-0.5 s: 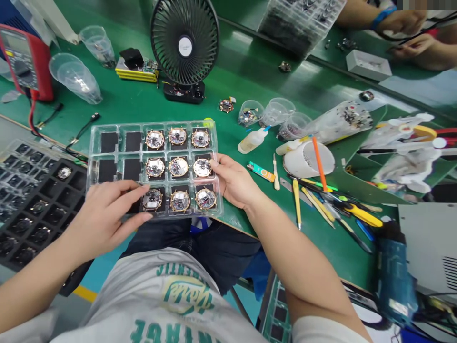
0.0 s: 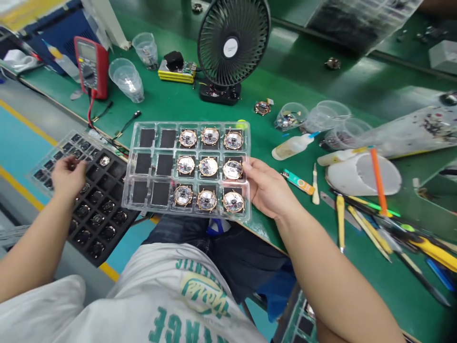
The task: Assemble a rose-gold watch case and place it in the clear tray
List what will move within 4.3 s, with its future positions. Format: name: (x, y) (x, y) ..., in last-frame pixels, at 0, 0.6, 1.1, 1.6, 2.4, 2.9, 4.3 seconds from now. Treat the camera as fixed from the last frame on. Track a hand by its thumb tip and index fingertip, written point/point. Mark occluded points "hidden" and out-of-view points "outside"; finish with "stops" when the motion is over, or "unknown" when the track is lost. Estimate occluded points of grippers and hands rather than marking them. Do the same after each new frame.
rose-gold watch case: hidden hidden (131, 177) (129, 179) (165, 165) (162, 165) (165, 167)
left hand: (89, 159)/(82, 157) (124, 175)/(118, 169) (127, 175)/(122, 169) (133, 177)/(128, 172) (160, 158)/(161, 156) (141, 156)/(144, 160) (160, 164)/(169, 162)
right hand: (240, 162)/(237, 161) (238, 163)/(235, 160) (234, 161)/(232, 159) (233, 161)/(232, 158) (236, 163)/(234, 160) (235, 162)/(234, 159) (232, 167)/(232, 155)

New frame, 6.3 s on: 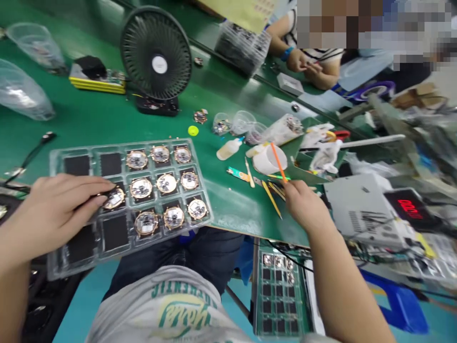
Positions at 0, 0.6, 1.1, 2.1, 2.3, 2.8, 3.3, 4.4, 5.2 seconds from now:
black tweezers: hidden (256, 197) (139, 189) (135, 185) (135, 186) (136, 186) (135, 186) (165, 142) (162, 154)
left hand: (94, 201)/(108, 191) (99, 191)/(117, 187) (92, 189)/(115, 186) (90, 190)/(113, 187) (89, 189)/(113, 187) (90, 189)/(115, 187) (90, 189)/(115, 187) (127, 147)/(127, 152) (133, 153)/(135, 157)
right hand: (284, 190)/(276, 184) (237, 197)/(237, 194) (118, 199)/(121, 195) (116, 196)/(121, 191) (114, 196)/(120, 191) (114, 196)/(120, 194) (112, 196)/(119, 192) (143, 147)/(149, 144) (145, 156)/(145, 156)

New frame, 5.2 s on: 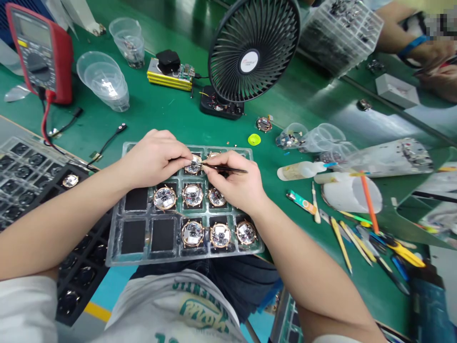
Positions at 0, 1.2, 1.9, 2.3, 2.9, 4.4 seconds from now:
black tweezers: (224, 169) (228, 212) (227, 214) (229, 215) (246, 229) (245, 285)
left hand: (191, 160)/(190, 163) (192, 184)/(188, 187) (191, 190)/(189, 195) (191, 190)/(190, 194) (192, 184)/(184, 189) (192, 213)/(196, 218)
right hand: (204, 167)/(205, 167) (206, 211)/(208, 211) (206, 211)/(207, 213) (208, 212)/(207, 213) (214, 228)/(218, 225) (219, 266)/(218, 273)

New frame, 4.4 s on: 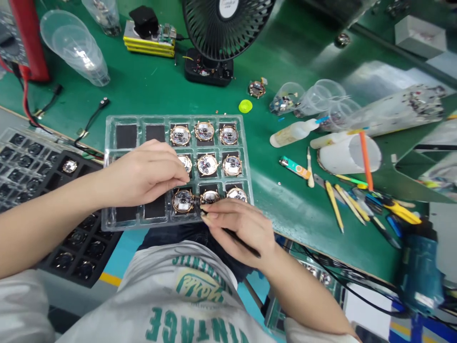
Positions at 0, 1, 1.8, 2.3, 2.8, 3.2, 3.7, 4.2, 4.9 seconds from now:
black tweezers: (231, 234) (304, 191) (283, 240) (278, 226) (320, 202) (313, 201) (319, 191) (326, 190) (297, 188)
teal and orange lighter: (294, 168) (294, 168) (294, 168) (294, 168) (294, 168) (294, 168) (294, 168) (294, 168) (308, 165)
left hand: (180, 177)/(186, 182) (273, 159)/(270, 159) (234, 194)/(233, 193) (237, 194)/(233, 192) (270, 172)/(257, 171) (268, 158)/(258, 158) (235, 152)/(224, 149) (258, 167)/(245, 163) (224, 158)/(220, 152)
right hand: (208, 223)/(205, 225) (290, 180)/(287, 180) (258, 225)/(268, 228) (255, 214)/(261, 215) (294, 181)/(300, 186) (290, 186)/(294, 186) (304, 180)/(305, 181) (305, 177)/(306, 178) (266, 184)/(270, 177)

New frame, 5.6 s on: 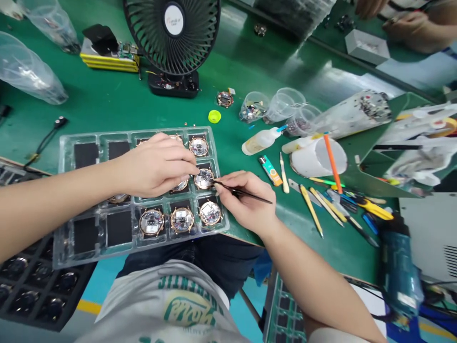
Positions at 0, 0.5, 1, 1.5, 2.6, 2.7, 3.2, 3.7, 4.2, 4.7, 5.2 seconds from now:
black tweezers: (241, 192) (237, 198) (238, 193) (210, 192) (225, 179) (224, 176) (198, 151) (198, 151) (210, 149) (295, 174) (290, 180)
left hand: (187, 176)/(197, 174) (189, 182)/(196, 180) (191, 185)/(197, 174) (187, 158)/(183, 162) (184, 168)/(184, 174) (185, 164)/(183, 169) (170, 122)/(169, 124) (170, 119)/(169, 123) (171, 120)/(171, 124) (227, 161)/(221, 164) (242, 161)/(246, 162)
right hand: (217, 187)/(221, 188) (215, 190)/(216, 194) (212, 186)/(215, 187) (189, 188)/(189, 188) (196, 176)/(201, 174) (196, 173)/(202, 169) (181, 148)/(180, 152) (180, 147)/(179, 150) (189, 146)/(188, 145) (261, 170)/(267, 171) (267, 176)/(267, 175)

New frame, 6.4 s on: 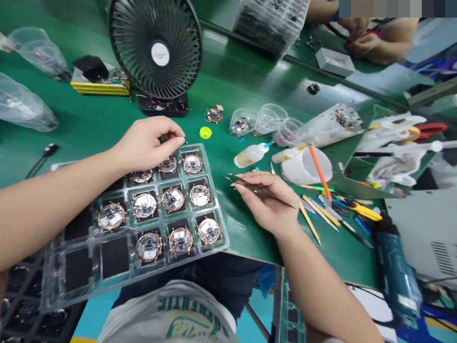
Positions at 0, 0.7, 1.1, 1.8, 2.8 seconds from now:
black tweezers: (261, 191) (221, 176) (221, 176) (222, 179) (192, 219)
left hand: (181, 139)/(181, 141) (184, 158)/(188, 161) (185, 160)/(187, 163) (192, 165)/(188, 167) (181, 121)/(179, 125)
right hand: (239, 188)/(244, 182) (201, 173)/(202, 171) (202, 173)/(202, 173) (202, 174)/(202, 175) (172, 220)/(157, 218)

